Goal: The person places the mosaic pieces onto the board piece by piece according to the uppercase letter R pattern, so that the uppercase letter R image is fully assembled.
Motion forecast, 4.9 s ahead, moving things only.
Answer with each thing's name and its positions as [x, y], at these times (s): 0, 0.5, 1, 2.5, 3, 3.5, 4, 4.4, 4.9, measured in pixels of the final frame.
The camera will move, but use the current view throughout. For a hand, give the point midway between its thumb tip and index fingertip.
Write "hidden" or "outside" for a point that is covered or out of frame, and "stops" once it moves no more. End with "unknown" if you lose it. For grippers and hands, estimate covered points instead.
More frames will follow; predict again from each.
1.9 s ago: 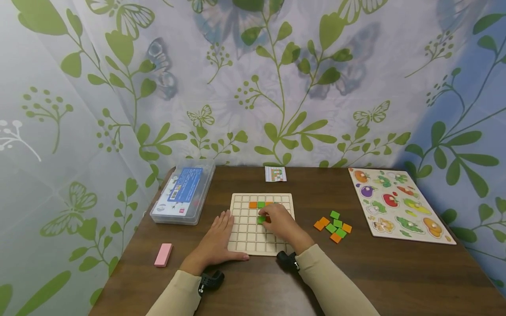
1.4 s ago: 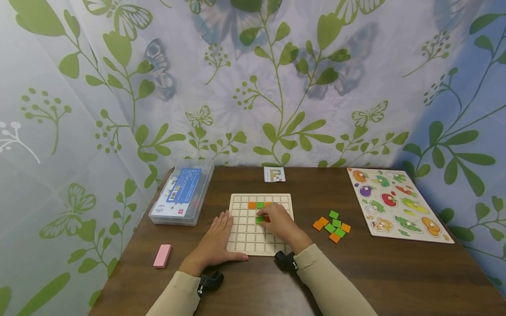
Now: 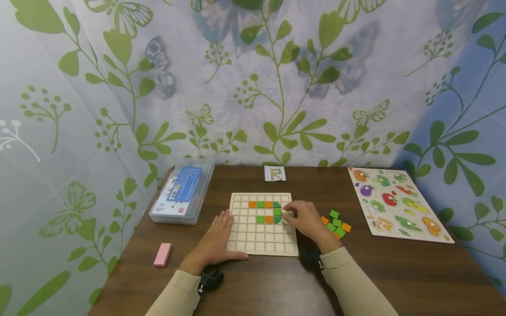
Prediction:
green square mosaic tile: [334, 213] hidden hidden [333, 214] [333, 213] [334, 214] [333, 213] [320, 210] [287, 206]
right hand: [287, 214] [309, 211] [324, 210] [337, 212] [336, 214] [334, 215] [333, 214] [322, 210] [288, 209]

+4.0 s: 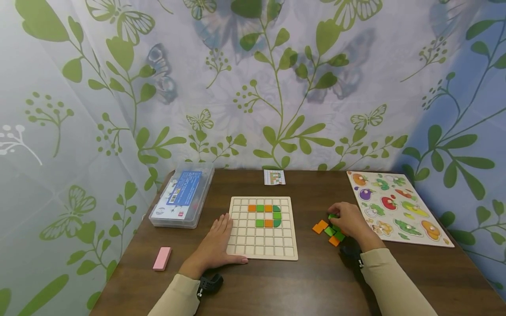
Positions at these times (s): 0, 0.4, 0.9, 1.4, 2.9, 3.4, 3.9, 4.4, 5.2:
green square mosaic tile: [332, 216] [319, 213] [286, 209] [253, 214] stops
right hand: [333, 217] [321, 213] [287, 212] [254, 216] [304, 206] [340, 211] [345, 216] [346, 222] [346, 231]

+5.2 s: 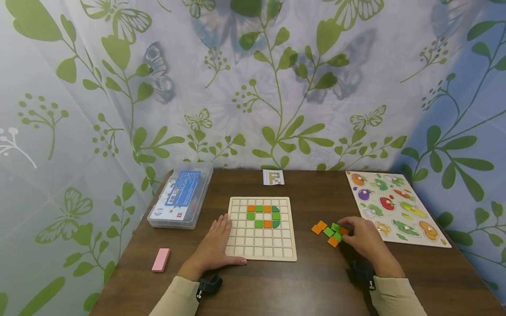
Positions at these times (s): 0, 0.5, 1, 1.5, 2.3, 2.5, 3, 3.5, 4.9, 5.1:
orange square mosaic tile: [344, 231] [344, 232] [344, 231] [345, 231] [328, 225] [315, 225] [282, 222] [266, 223] [250, 223] [249, 223]
right hand: [345, 232] [345, 234] [347, 235] [348, 235] [330, 228] [317, 227] [284, 224] [268, 226] [252, 225] [252, 225]

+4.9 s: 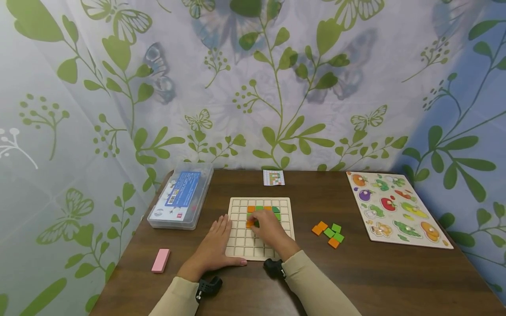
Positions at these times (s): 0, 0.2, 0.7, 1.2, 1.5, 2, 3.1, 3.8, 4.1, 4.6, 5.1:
right hand: [253, 226] [252, 226] [255, 225] [264, 223] [271, 222] [284, 221] [332, 219] [337, 223] [338, 225] [338, 228] [338, 230]

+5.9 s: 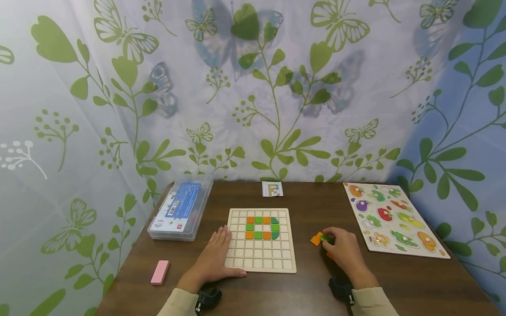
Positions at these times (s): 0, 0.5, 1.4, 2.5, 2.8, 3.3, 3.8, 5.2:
green square mosaic tile: [324, 238] [299, 240] [259, 239] [249, 240] stops
right hand: [327, 240] [300, 241] [260, 242] [249, 245] [250, 246] [251, 245] [265, 241] [322, 235]

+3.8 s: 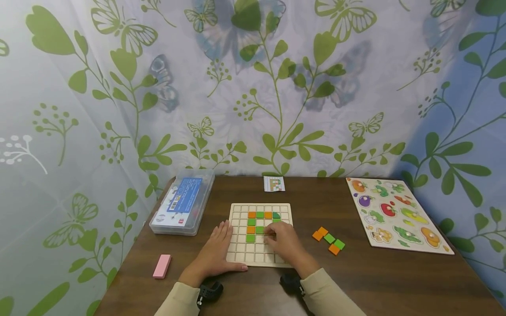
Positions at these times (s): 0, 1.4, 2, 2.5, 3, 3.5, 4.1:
right hand: [267, 237] [324, 231] [329, 235] [333, 241] [333, 245] stops

